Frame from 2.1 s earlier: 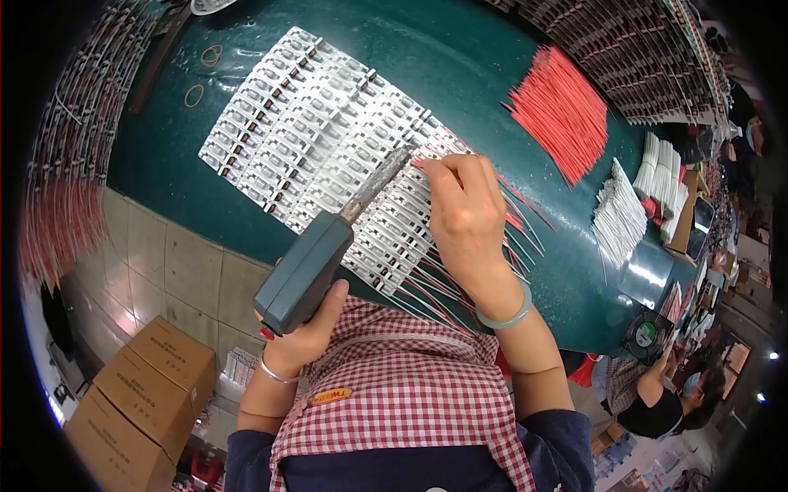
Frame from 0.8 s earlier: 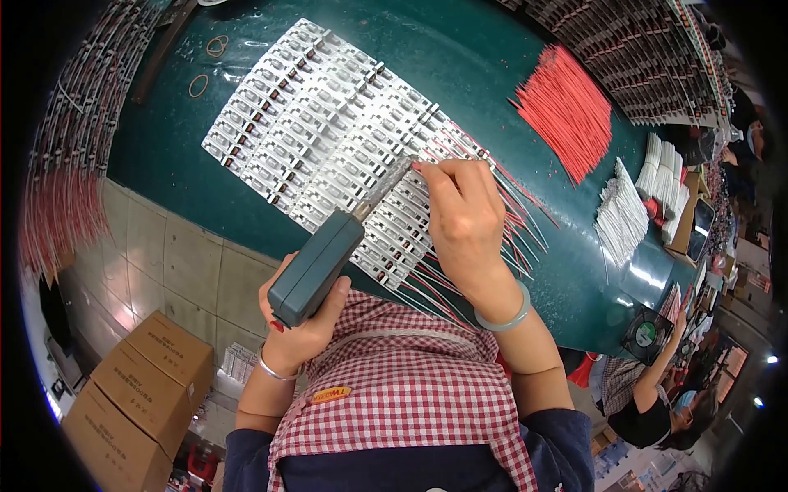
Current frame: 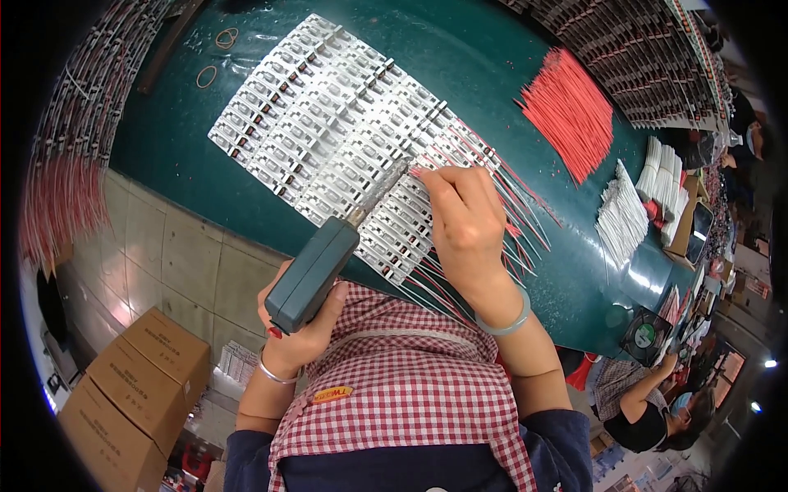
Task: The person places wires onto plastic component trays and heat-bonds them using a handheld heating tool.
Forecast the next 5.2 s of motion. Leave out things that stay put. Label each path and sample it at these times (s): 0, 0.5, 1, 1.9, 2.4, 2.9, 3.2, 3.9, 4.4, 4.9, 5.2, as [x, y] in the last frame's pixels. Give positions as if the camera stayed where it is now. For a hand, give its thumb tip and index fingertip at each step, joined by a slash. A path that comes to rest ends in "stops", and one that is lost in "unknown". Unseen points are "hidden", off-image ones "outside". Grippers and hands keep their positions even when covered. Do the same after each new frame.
dark green soldering gun: [320, 264] [328, 260] [312, 269] [322, 270] [310, 277] [309, 281] [316, 279] [313, 281] [305, 285] [314, 285] [313, 286]
small bunch of red wires: [463, 199] [462, 200] [461, 200] [456, 208] [456, 208] [451, 217] [449, 217] [451, 216] [446, 223] stops
left hand: [338, 288]/[330, 271] [343, 285]/[335, 268] [336, 290]/[326, 272] [339, 294]/[331, 279] [333, 298]/[323, 281] [330, 304]/[320, 287] [334, 303]/[326, 287] [332, 303]/[322, 288] [328, 307]/[317, 290] [332, 307]/[322, 293] [331, 308]/[322, 295]
right hand: [435, 198]/[429, 173] [433, 196]/[426, 171] [434, 194]/[427, 172] [427, 197]/[417, 180] [429, 204]/[420, 181] [419, 207]/[413, 190] stops

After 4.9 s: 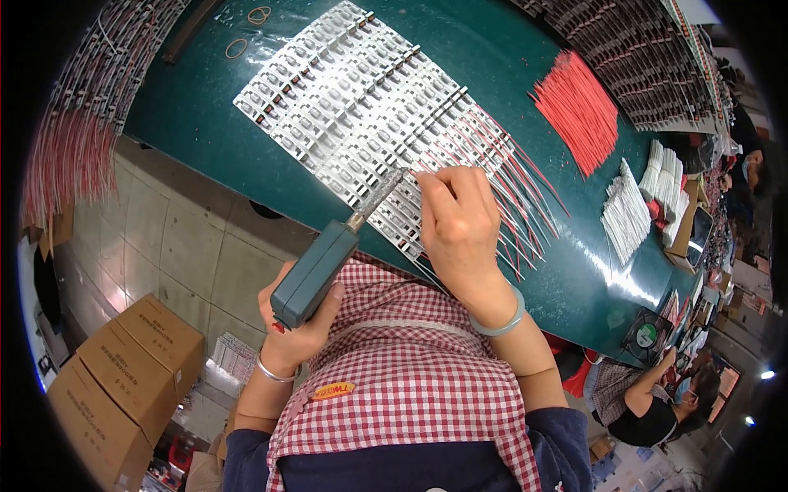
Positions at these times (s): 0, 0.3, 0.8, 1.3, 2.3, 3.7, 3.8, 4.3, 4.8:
dark green soldering gun: [323, 264] [321, 266] [304, 268] [292, 262] [301, 217] [341, 286] [342, 285] [349, 282] [335, 288]
white plastic component tray panel: [372, 125] [372, 125] [372, 125] [389, 140] stops
small bunch of red wires: hidden hidden hidden hidden [569, 107] [471, 224] stops
left hand: [339, 288]/[330, 273] [337, 291]/[329, 276] [335, 290]/[323, 274] [324, 285]/[309, 260] [342, 246]/[327, 217] [356, 308]/[345, 290] [356, 307]/[347, 288] [360, 302]/[348, 282] [351, 309]/[343, 290]
right hand: [430, 189]/[424, 176] [430, 189]/[425, 177] [424, 199]/[421, 182] [428, 232]/[426, 225] [562, 104]/[564, 100] [449, 219]/[439, 202] stops

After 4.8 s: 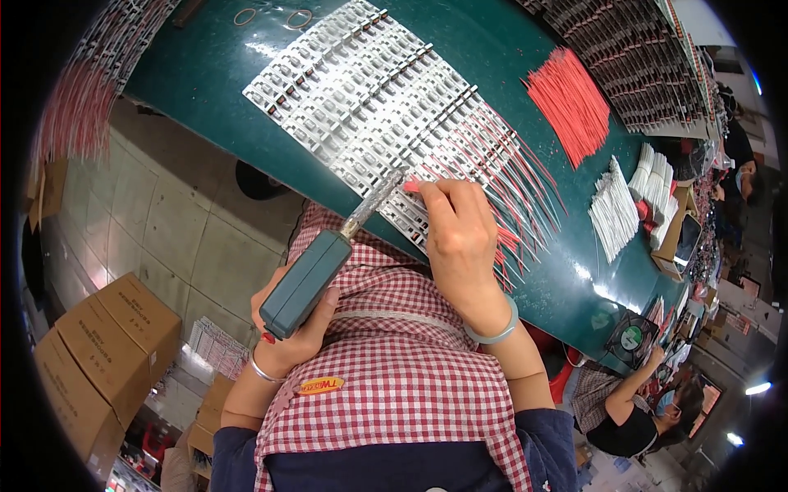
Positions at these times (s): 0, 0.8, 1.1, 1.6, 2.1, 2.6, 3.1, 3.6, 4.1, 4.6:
small bunch of red wires: [458, 212] [456, 211] [455, 210] [454, 208] [446, 218] stops
right hand: [434, 211]/[426, 184] [427, 213]/[422, 185] [425, 212]/[421, 186] [425, 209]/[421, 185] [421, 217]/[415, 190] [418, 216]/[412, 189] [418, 214]/[412, 188] [423, 213]/[415, 191] [413, 223]/[408, 197] [416, 219]/[404, 196]

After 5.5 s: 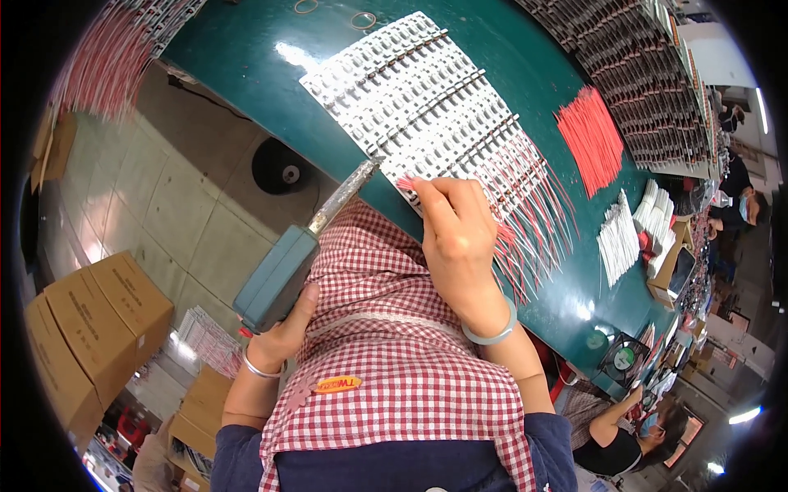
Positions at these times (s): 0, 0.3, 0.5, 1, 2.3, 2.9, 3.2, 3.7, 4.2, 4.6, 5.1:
dark green soldering gun: [284, 269] [293, 270] [299, 268] [303, 266] [291, 275] [297, 270] [304, 264] [304, 264] [305, 264] [298, 267] [296, 267]
small bunch of red wires: [454, 208] [440, 200] [439, 199] [438, 201] [438, 201] [448, 196] stops
right hand: [431, 212]/[423, 182] [414, 201]/[406, 176] [414, 202]/[406, 175] [412, 206]/[406, 177] [407, 203]/[403, 174] [422, 194]/[415, 169] [416, 193]/[412, 167] stops

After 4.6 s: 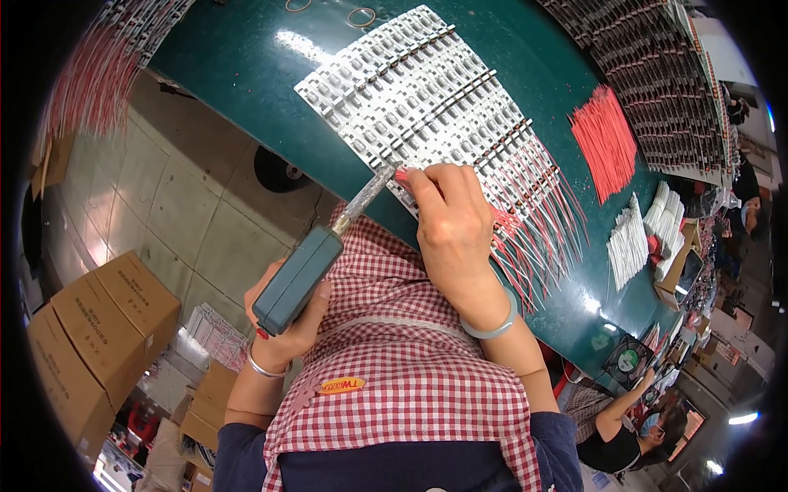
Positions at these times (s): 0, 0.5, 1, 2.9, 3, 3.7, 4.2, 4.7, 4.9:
dark green soldering gun: [305, 269] [303, 269] [308, 265] [318, 256] [320, 256] [303, 259] [316, 251] [328, 246] [322, 248]
small bunch of red wires: [453, 198] [452, 197] [461, 200] [463, 199] [463, 199] [463, 197] [473, 191] stops
left hand: [323, 290]/[315, 274] [321, 290]/[313, 276] [326, 286]/[318, 270] [331, 278]/[324, 258] [331, 278]/[324, 258] [327, 276]/[319, 256] [331, 276]/[324, 256] [338, 270]/[328, 251] [336, 272]/[328, 252]
right hand: [419, 195]/[419, 172] [421, 196]/[418, 173] [436, 195]/[430, 169] [438, 192]/[434, 162] [437, 192]/[434, 163] [438, 192]/[434, 165] [452, 186]/[447, 156] stops

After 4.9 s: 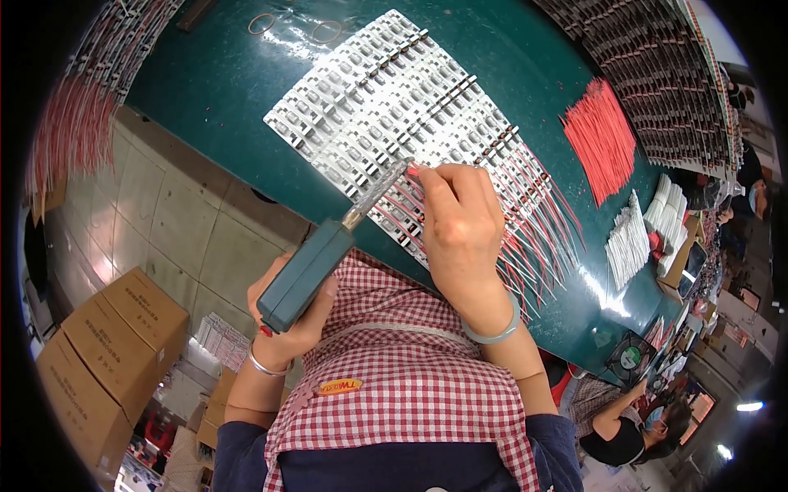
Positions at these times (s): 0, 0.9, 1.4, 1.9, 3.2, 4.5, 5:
dark green soldering gun: [314, 264] [314, 260] [321, 255] [309, 260] [319, 250] [334, 234] [315, 239]
small bunch of red wires: [458, 203] [467, 197] [463, 197] [462, 197] [469, 189] [476, 181] [476, 180]
left hand: [329, 286]/[320, 268] [331, 285]/[322, 261] [332, 279]/[325, 259] [331, 281]/[323, 263] [335, 273]/[329, 254] [344, 260]/[336, 237] [336, 263]/[327, 243]
right hand: [433, 198]/[429, 170] [444, 193]/[438, 164] [438, 192]/[434, 163] [439, 189]/[434, 165] [446, 177]/[440, 158] [453, 173]/[450, 146] [449, 168]/[447, 149]

